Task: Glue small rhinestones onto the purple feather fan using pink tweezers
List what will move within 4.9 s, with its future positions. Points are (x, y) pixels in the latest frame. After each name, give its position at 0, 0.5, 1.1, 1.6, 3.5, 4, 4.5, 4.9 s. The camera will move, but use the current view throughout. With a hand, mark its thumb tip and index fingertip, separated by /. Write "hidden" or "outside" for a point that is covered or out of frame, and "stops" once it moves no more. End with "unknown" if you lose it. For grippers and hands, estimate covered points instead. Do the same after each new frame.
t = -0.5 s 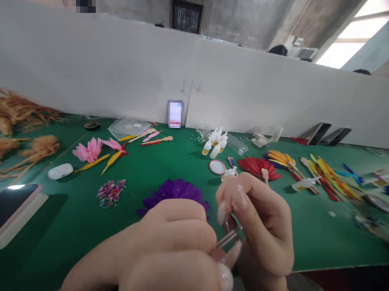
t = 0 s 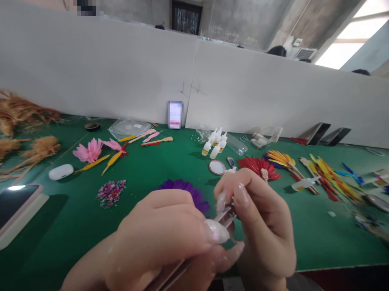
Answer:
pink tweezers: (194, 263) outside outside hidden hidden hidden outside (147, 204)

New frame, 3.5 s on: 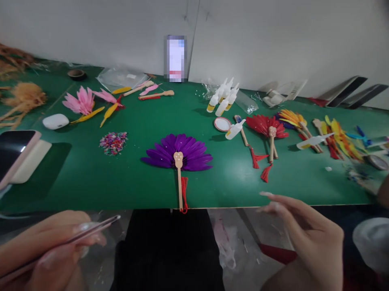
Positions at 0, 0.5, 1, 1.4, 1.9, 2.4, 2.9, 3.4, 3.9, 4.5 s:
pink tweezers: hidden hidden (70, 234) (143, 134) (164, 117) (160, 120) (171, 123) (185, 133) (183, 133) (186, 136)
small glue bottle with yellow label: (235, 130) (235, 130) (235, 130) (234, 131) (229, 110) (213, 79) (225, 76) (226, 105) (228, 109) (240, 108)
right hand: (267, 203)/(265, 198) (185, 212)/(185, 182) (254, 200)/(265, 179) (229, 130)/(238, 123) (221, 111)/(225, 108) (195, 71)/(209, 61) (218, 56)/(227, 52) (281, 20)/(237, 86) (259, 52)/(233, 91) (237, 57)/(250, 94)

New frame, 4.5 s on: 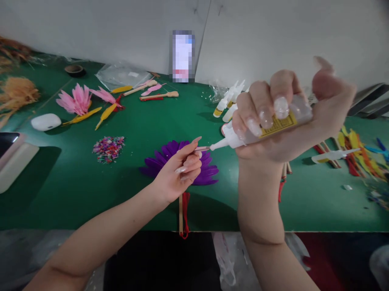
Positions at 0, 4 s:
pink tweezers: (192, 151) (189, 138)
left hand: (194, 144)/(191, 154) (204, 138)/(193, 152)

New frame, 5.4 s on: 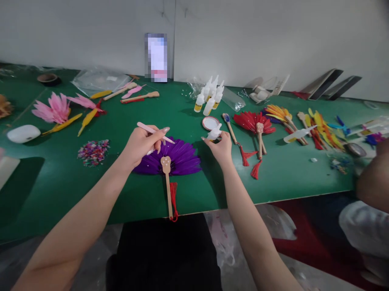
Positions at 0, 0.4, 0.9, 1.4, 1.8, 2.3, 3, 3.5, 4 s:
pink tweezers: (156, 133) (150, 131) (145, 130) (174, 140) (174, 142) (173, 142) stops
left hand: (168, 131)/(161, 145) (163, 129)/(155, 141) (158, 127)/(150, 141) (184, 141)/(179, 144) (183, 142)/(177, 145) (182, 142)/(175, 148) (181, 142)/(173, 149) (181, 141)/(170, 151) (182, 142)/(168, 154)
right hand: (207, 133)/(212, 132) (201, 142)/(212, 127) (211, 204)/(202, 203) (199, 172)/(195, 163) (192, 163)/(189, 154) (190, 163)/(187, 155) (190, 164)/(187, 154) (184, 165)/(184, 155) (183, 165)/(183, 155)

